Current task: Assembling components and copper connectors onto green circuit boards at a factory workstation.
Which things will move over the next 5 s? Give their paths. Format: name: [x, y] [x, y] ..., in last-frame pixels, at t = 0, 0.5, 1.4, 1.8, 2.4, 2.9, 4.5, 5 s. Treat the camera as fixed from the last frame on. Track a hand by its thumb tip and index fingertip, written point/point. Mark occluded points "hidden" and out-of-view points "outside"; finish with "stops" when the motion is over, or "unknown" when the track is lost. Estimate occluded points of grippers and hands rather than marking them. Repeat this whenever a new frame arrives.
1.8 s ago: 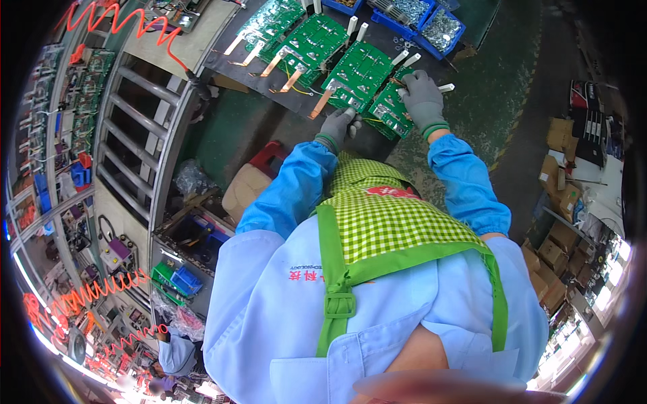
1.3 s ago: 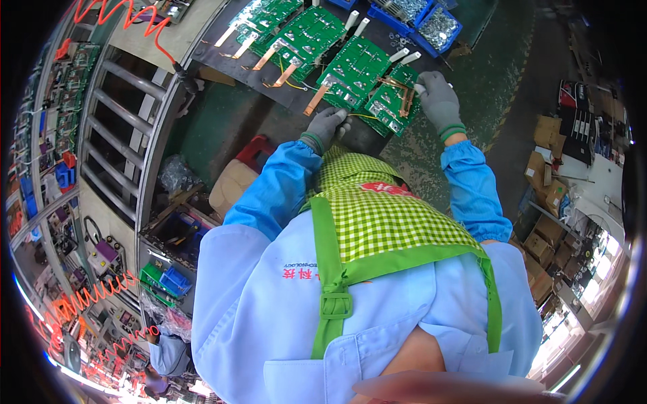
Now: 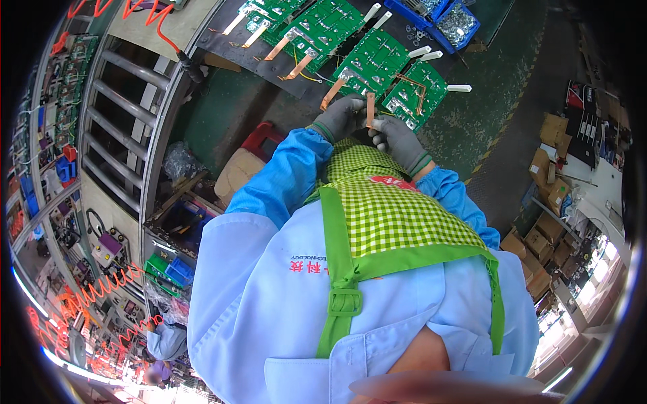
bent copper connector strip: [370, 110] [366, 113] [345, 121] [343, 126] [351, 118] [356, 115] stops
left hand: [360, 102]/[368, 101] [370, 101]/[370, 104] [352, 105]/[354, 110] [350, 114]/[351, 118] [355, 114]/[355, 119] [360, 111]/[361, 116] [363, 103]/[366, 105] [365, 106]/[367, 105]
right hand: [377, 121]/[371, 126] [374, 122]/[369, 126] [455, 32]/[454, 26] [459, 28]/[459, 24] [421, 2]/[417, 2] outside [372, 100]/[372, 93] [373, 100]/[374, 95]

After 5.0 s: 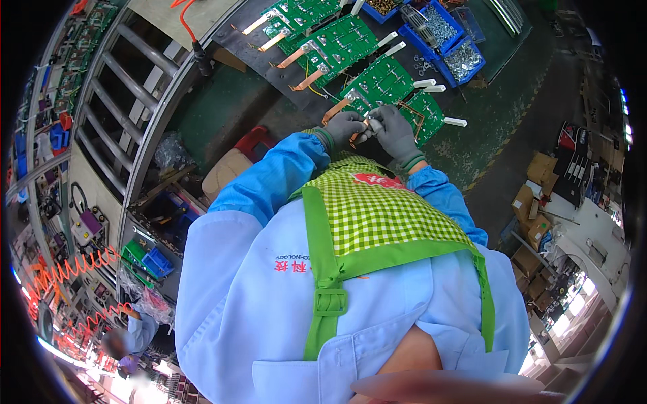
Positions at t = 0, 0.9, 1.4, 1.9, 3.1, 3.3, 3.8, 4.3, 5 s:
bent copper connector strip: [421, 121] [421, 121] [421, 121] [421, 121] hidden hidden [431, 128] [422, 112] [428, 153]
left hand: [365, 126]/[367, 126] [366, 126]/[367, 127] [366, 124]/[368, 126] [366, 125]/[368, 126] [362, 123]/[367, 123] [345, 134]/[351, 133] [367, 152]/[374, 147] [380, 137]/[379, 136] [371, 127]/[376, 129]
right hand: [374, 122]/[375, 117] [369, 120]/[376, 114] [372, 119]/[374, 114] [370, 120]/[374, 113] [375, 120]/[383, 111] [413, 117]/[421, 109] [431, 115]/[428, 106] [422, 116]/[421, 108] [426, 140]/[428, 133]

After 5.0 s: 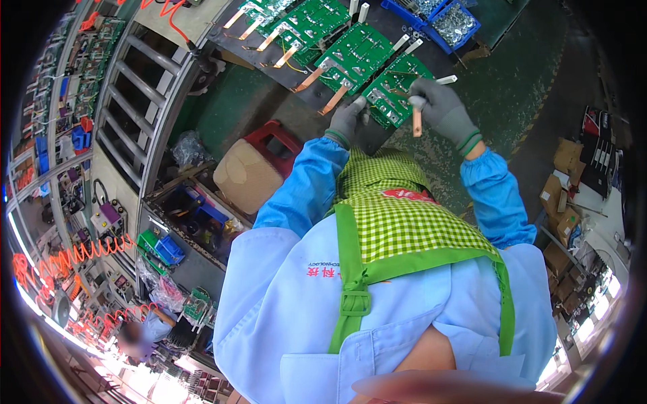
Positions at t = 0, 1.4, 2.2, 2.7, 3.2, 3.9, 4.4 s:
bent copper connector strip: [417, 114] [369, 123] [359, 118] stops
left hand: [361, 99]/[368, 101] [377, 104]/[381, 109] [360, 114]/[362, 120] [358, 117]/[360, 121] [362, 115]/[365, 121] stops
right hand: [415, 102]/[416, 94] [376, 129]/[373, 128] [451, 38]/[454, 30] [465, 26]/[462, 26] [434, 13]/[431, 14] [454, 34]/[452, 26] [448, 33]/[447, 28]

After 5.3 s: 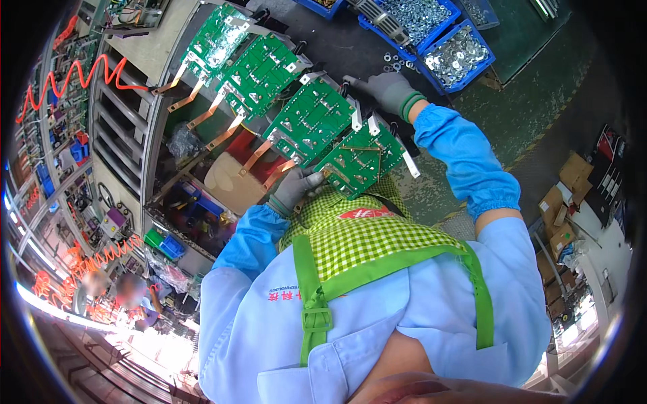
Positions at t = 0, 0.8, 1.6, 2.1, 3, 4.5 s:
left hand: [320, 175]/[326, 177] [324, 174]/[330, 176] [326, 171]/[330, 177] [328, 165]/[332, 168] [331, 164]/[336, 165] [336, 164]/[343, 163]
right hand: [376, 91]/[346, 79] [433, 22]/[433, 15] [443, 22]/[447, 12] [332, 167]/[338, 157] [337, 169]/[340, 160] [338, 167]/[345, 159]

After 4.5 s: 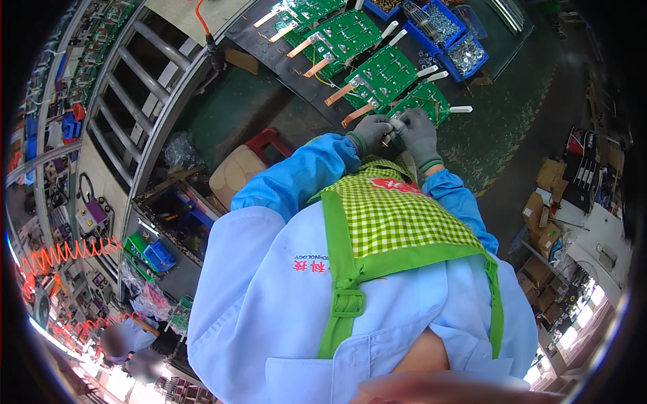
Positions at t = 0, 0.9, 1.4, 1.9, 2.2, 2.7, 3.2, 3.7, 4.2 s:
bent copper connector strip: [435, 102] [431, 103] [440, 163] [434, 180] [425, 167] [402, 157] [399, 147] [396, 150] [393, 155]
left hand: [391, 127]/[395, 128] [367, 133]/[371, 127] [393, 146]/[394, 141] [394, 132]/[399, 131] [394, 136]/[399, 134] [405, 140]/[408, 142] [403, 143]/[402, 147] [395, 146]/[393, 156] [391, 152]/[389, 162]
right hand: [397, 124]/[402, 118] [430, 101]/[431, 94] [441, 155]/[441, 150] [435, 174]/[433, 168] [427, 164]/[423, 164] [407, 152]/[402, 154] [447, 143]/[439, 143] [468, 67]/[468, 60] [472, 37]/[470, 33]

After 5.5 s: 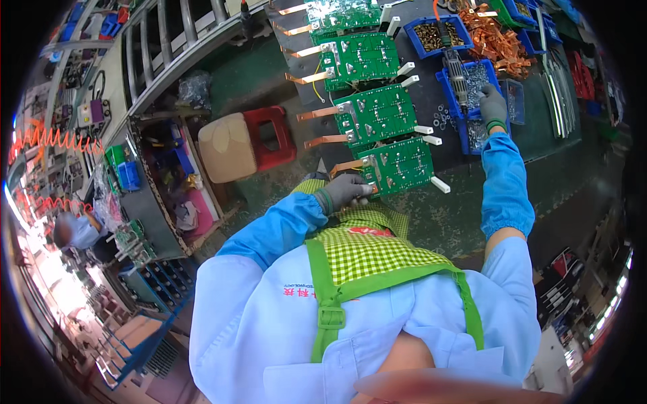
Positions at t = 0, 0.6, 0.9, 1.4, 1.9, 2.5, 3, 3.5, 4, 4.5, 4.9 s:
bent copper connector strip: [366, 190] [362, 189] [362, 190] [359, 191] [360, 191] [364, 190] [365, 188] [355, 186] [356, 182] [357, 188] [365, 173]
left hand: [370, 190]/[367, 197] [371, 184]/[372, 189] [372, 184]/[373, 188] [372, 183]/[375, 187] [372, 182]/[375, 185] [371, 186]/[376, 187] [372, 182]/[376, 184] [365, 180]/[370, 180] [366, 175]/[371, 176] [361, 187]/[368, 185] [235, 29]/[239, 29]
right hand: [482, 94]/[485, 90] [379, 190]/[384, 186] [379, 184]/[386, 180] [383, 187]/[384, 183] [378, 187]/[383, 182] [377, 186]/[383, 184] [379, 183]/[386, 179] [370, 183]/[380, 178] [372, 182]/[380, 180] [370, 188]/[381, 184] [435, 240]/[432, 240]

